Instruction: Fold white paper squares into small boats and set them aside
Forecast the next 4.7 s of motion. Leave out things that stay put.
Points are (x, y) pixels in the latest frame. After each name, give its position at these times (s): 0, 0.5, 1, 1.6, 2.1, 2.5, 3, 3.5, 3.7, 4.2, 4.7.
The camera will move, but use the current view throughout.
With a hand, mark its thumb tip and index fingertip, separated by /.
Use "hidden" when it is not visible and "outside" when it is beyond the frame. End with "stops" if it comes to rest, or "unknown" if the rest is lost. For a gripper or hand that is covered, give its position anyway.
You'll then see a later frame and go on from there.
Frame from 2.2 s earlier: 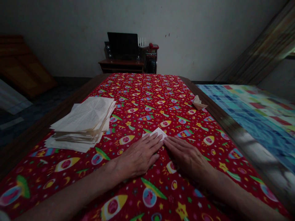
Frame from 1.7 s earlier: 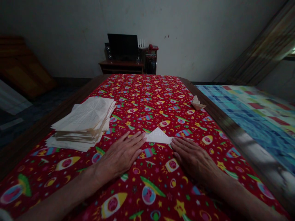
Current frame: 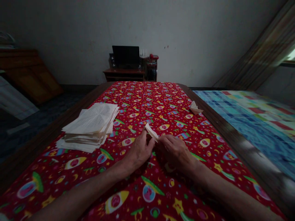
folded white paper: (152, 133) (153, 133) (156, 139) (158, 142) (156, 144) (158, 146) stops
left hand: (153, 137)/(153, 131) (151, 140)/(153, 138) (150, 140)/(154, 133) (149, 141)/(157, 133) (149, 141)/(157, 139) (153, 146)/(155, 146) (153, 150)/(156, 146) (152, 152)/(155, 153) (151, 150)/(152, 150) (148, 146)/(148, 147) (149, 142)/(146, 144)
right hand: (160, 144)/(159, 145) (160, 143)/(160, 147) (163, 138)/(163, 140) (166, 141)/(162, 140) (165, 143)/(161, 139) (166, 145)/(162, 143) (164, 151)/(161, 149) (165, 152)/(162, 150) (163, 152)/(162, 151) (164, 146)/(166, 150) (164, 144)/(167, 150)

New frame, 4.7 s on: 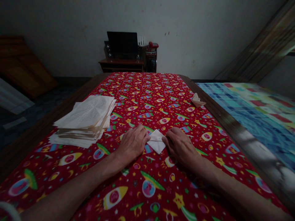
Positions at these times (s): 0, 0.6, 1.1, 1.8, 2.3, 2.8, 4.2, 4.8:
left hand: (148, 136)/(145, 138) (152, 141)/(157, 138) (148, 144)/(159, 138) (139, 147)/(150, 140) (140, 146)/(150, 140) (144, 140)/(147, 139) (148, 137)/(151, 126) (146, 150)/(153, 151)
right hand: (164, 138)/(168, 144) (163, 136)/(168, 140) (163, 142)/(160, 141) (172, 148)/(163, 139) (172, 149)/(161, 139) (172, 148)/(164, 140) (161, 137)/(161, 137) (163, 138)/(162, 140)

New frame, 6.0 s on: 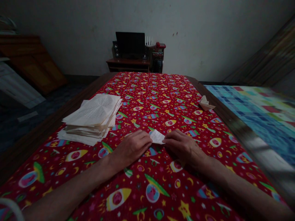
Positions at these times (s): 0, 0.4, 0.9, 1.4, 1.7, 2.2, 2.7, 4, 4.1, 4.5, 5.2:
folded white paper: (157, 137) (156, 136) (155, 136) (156, 136) (156, 135) (156, 135) (156, 137) (153, 135) (153, 134) (151, 135) (156, 138)
left hand: (151, 144)/(152, 144) (150, 138)/(147, 142) (149, 138)/(147, 141) (147, 138)/(155, 129) (144, 147)/(162, 139) (146, 149)/(160, 139) (141, 151)/(151, 141) (148, 142)/(153, 133) (148, 141)/(152, 130) (154, 139)/(153, 126) (151, 140)/(157, 132)
right hand: (168, 146)/(163, 145) (165, 137)/(169, 143) (164, 136)/(168, 140) (164, 136)/(168, 139) (164, 136)/(168, 139) (168, 154)/(155, 143) (175, 155)/(162, 142) (161, 139)/(159, 140) (162, 139)/(159, 139) (158, 142)/(157, 144) (160, 139)/(161, 143)

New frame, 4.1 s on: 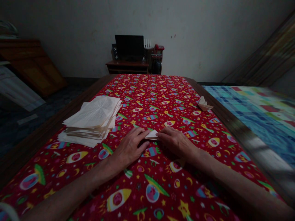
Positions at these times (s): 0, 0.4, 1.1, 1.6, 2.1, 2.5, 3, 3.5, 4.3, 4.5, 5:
folded white paper: (153, 135) (150, 136) (155, 139) (156, 141) (155, 144) (155, 144) (155, 145) (155, 145) (154, 140) (158, 138) (152, 140)
left hand: (148, 141)/(151, 131) (153, 140)/(152, 128) (150, 141)/(156, 133) (150, 142)/(158, 132) (149, 144)/(156, 137) (150, 147)/(153, 146) (150, 144)/(149, 147) (149, 143)/(147, 145) (154, 145)/(149, 147) (150, 141)/(149, 144) (143, 141)/(144, 144)
right hand: (161, 139)/(158, 139) (157, 143)/(156, 145) (159, 140)/(160, 143) (162, 143)/(159, 142) (160, 142)/(159, 141) (162, 148)/(159, 146) (162, 145)/(162, 149) (160, 143)/(164, 146) (162, 143)/(164, 148) (159, 146)/(160, 149) (159, 146)/(156, 139)

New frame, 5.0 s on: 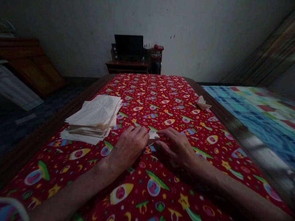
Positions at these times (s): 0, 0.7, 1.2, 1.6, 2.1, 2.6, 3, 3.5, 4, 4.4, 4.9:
folded white paper: (153, 137) (153, 139) (153, 139) (153, 138) (153, 139) (154, 139) (155, 141) (156, 144) (157, 145) (157, 146) (157, 135)
left hand: (144, 139)/(145, 141) (149, 139)/(149, 141) (148, 139)/(148, 139) (148, 141)/(150, 144) (149, 136)/(144, 138) (148, 133)/(147, 134) (151, 137)/(149, 137) (155, 140)/(155, 138) (154, 139)/(155, 141) (156, 139)/(156, 142) (146, 128)/(145, 132)
right hand: (159, 143)/(157, 137) (161, 140)/(161, 145) (161, 141)/(161, 145) (161, 142)/(161, 145) (160, 139)/(163, 142) (160, 138)/(163, 142) (161, 141)/(161, 143) (160, 140)/(161, 140) (160, 139)/(160, 142) (159, 140)/(159, 144) (169, 130)/(169, 134)

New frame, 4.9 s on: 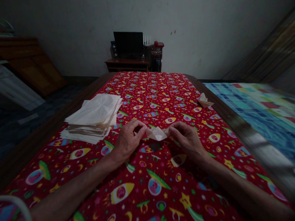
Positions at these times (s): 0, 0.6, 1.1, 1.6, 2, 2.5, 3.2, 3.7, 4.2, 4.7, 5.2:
folded white paper: (157, 134) (156, 134) (162, 134) (157, 134) (156, 136) (156, 134) (157, 137) (155, 134) (155, 140) (160, 148) (160, 149)
left hand: (146, 127)/(145, 131) (141, 130)/(141, 132) (156, 148)/(164, 135) (156, 150)/(162, 139) (143, 148)/(151, 138) (145, 137)/(149, 130) (147, 135)/(149, 134) (148, 136)/(148, 123) (151, 136)/(152, 132) (155, 141)/(158, 135) (154, 144)/(154, 129)
right hand: (169, 128)/(169, 133) (170, 129)/(172, 134) (171, 130)/(171, 134) (161, 153)/(156, 138) (169, 150)/(162, 140) (169, 140)/(167, 139) (172, 143)/(165, 141) (169, 143)/(164, 140) (166, 148)/(160, 147) (164, 140)/(163, 144) (164, 143)/(165, 148)

